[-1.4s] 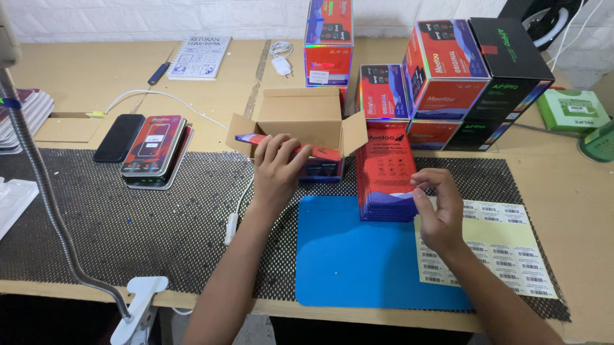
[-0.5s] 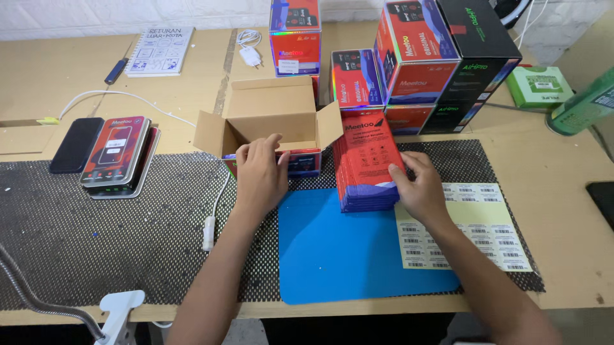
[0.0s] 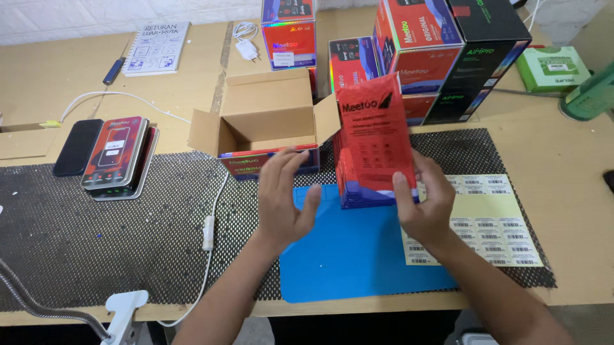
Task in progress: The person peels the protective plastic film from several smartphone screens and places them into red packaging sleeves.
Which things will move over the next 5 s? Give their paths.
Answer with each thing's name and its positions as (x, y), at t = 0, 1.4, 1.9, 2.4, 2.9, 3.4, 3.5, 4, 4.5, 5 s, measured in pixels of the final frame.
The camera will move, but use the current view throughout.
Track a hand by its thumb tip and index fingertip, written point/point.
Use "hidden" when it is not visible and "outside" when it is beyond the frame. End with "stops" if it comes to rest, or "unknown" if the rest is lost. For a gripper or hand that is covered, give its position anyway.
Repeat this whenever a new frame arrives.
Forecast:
red padded packaging sleeve: (376, 136) (338, 193) (342, 196) (314, 188) (294, 201) (297, 195) (286, 195) stops
smartphone screen with orange ribbon cable: hidden hidden hidden (443, 162) (405, 190) (390, 203) (384, 207) (354, 179) (367, 168) (371, 150)
left hand: (320, 186)/(309, 155) (346, 209)/(354, 179) (344, 211)/(357, 185) (324, 230)/(311, 177) (295, 247)/(295, 190) (304, 231)/(300, 194) (328, 218)/(324, 195) (344, 208)/(345, 195) (359, 229)/(354, 196) (363, 226)/(374, 227)
right hand: (393, 173)/(401, 148) (380, 194)/(368, 193) (383, 196)/(377, 205) (516, 129)/(489, 113) (467, 141)/(441, 158) (444, 151)/(419, 191) (437, 154)/(414, 194) (381, 200)/(375, 189) (383, 211)/(376, 203) (389, 199)/(382, 185)

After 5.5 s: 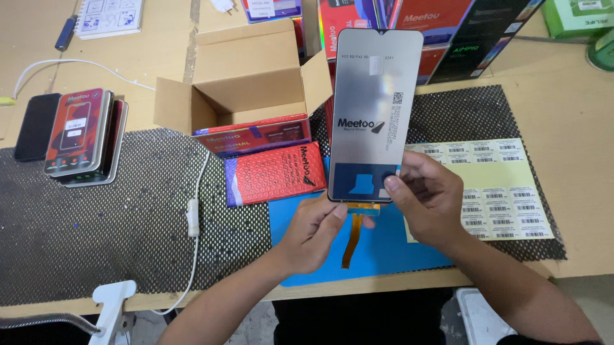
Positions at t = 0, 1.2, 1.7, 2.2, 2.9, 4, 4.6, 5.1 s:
smartphone screen with orange ribbon cable: (371, 117) (413, 82) (446, 63) (363, 113) (351, 132) (326, 198) (288, 198) (295, 172)
left hand: (345, 205)/(374, 200) (366, 209)/(369, 198) (385, 236)/(377, 214) (359, 230)/(352, 227) (356, 219)/(351, 216) (345, 232)/(347, 233) (280, 212)/(288, 191) (224, 147)/(242, 156)
right hand: (396, 179)/(388, 158) (416, 149)/(412, 134) (450, 121)/(442, 97) (387, 171)/(382, 148) (377, 189)/(370, 167) (365, 209)/(338, 215) (374, 195)/(363, 179) (338, 214)/(331, 199)

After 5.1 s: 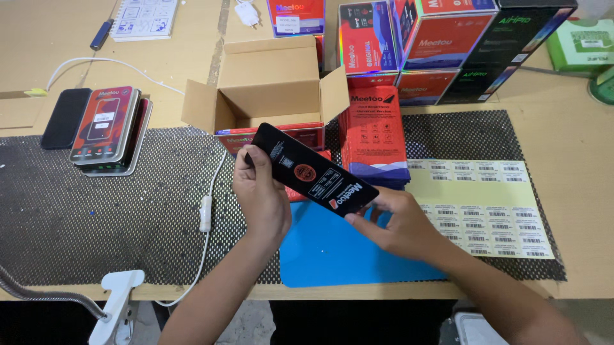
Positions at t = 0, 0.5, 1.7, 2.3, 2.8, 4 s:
smartphone screen with orange ribbon cable: (313, 172) (377, 138) (291, 100) (323, 112) (327, 114) (328, 117)
left hand: (250, 145)/(266, 155) (329, 170)/(331, 149) (324, 171)/(303, 152) (340, 187)/(314, 150) (342, 185)/(319, 153) (339, 182)/(317, 154)
right hand: (350, 216)/(344, 201) (442, 135)/(447, 126) (391, 216)/(391, 208) (489, 183)/(486, 171) (469, 186)/(463, 183) (463, 197)/(455, 198)

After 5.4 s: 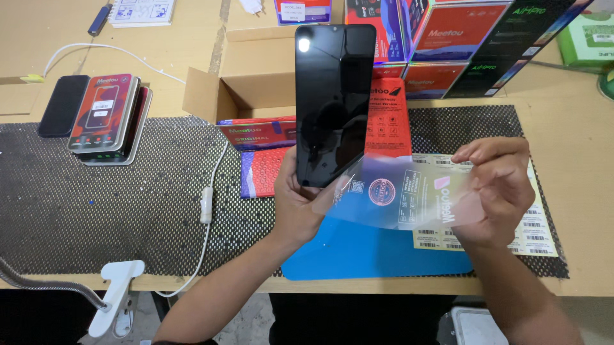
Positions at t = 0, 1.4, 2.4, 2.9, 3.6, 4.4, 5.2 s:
smartphone screen with orange ribbon cable: (333, 105) (392, 192) (375, 189) (394, 158) (377, 121) (379, 126) (381, 131)
left hand: (344, 180)/(322, 144) (334, 176)/(358, 177) (320, 164)/(348, 169) (342, 173)/(367, 193) (346, 184)/(347, 166) (354, 185)/(354, 160) (355, 185)/(351, 152)
right hand: (484, 188)/(474, 182) (466, 142)/(468, 155) (449, 172)/(453, 176) (465, 153)/(467, 159) (469, 147)/(464, 143) (487, 137)/(481, 140) (491, 133)/(482, 135)

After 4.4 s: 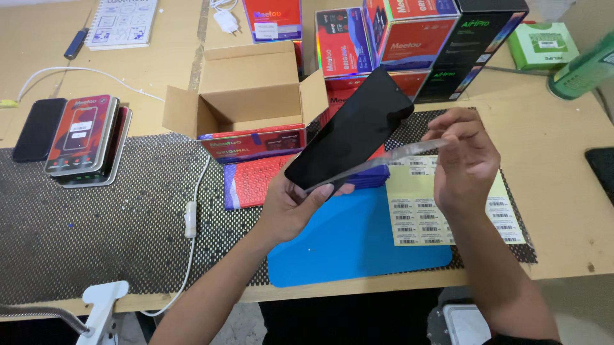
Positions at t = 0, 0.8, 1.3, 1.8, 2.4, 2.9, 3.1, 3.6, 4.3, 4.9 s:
smartphone screen with orange ribbon cable: (350, 131) (353, 136) (356, 137) (343, 128) (362, 145) (362, 149) (365, 162) (376, 186) (376, 177) (353, 141)
left hand: (331, 187)/(330, 164) (332, 187)/(328, 157) (334, 188)/(328, 156) (321, 181)/(318, 163) (333, 193)/(335, 170) (327, 193)/(331, 166) (327, 197)/(333, 186) (304, 173)/(346, 185) (338, 217)/(355, 215) (349, 226)/(353, 189)
right hand: (445, 135)/(441, 139) (449, 132)/(442, 134) (461, 139)/(456, 120) (347, 196)/(333, 184) (404, 149)/(398, 117) (416, 146)/(443, 105) (408, 150)/(416, 134) (417, 194)/(429, 161) (394, 162)/(386, 157) (366, 199)/(356, 180)

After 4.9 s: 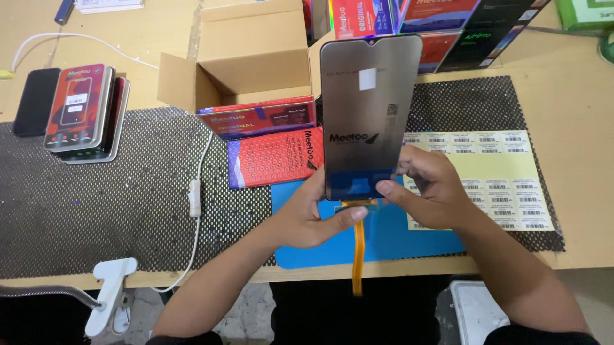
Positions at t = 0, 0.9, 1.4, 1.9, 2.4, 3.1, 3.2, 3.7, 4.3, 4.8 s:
smartphone screen with orange ribbon cable: (367, 118) (384, 96) (374, 101) (365, 112) (340, 110) (320, 106) (314, 103) (314, 100) (342, 105) (348, 78)
left hand: (360, 215)/(366, 174) (345, 194)/(375, 192) (358, 195)/(369, 193) (357, 189)/(362, 174) (352, 180)/(352, 155) (337, 169)/(331, 150) (335, 167)/(325, 148) (335, 166)/(326, 149) (346, 173)/(344, 160) (350, 166)/(350, 154)
right hand: (380, 184)/(370, 162) (396, 171)/(384, 144) (384, 172)/(374, 145) (377, 179)/(369, 157) (388, 177)/(387, 131) outside outside outside (379, 170)/(364, 150) (371, 140)/(362, 138)

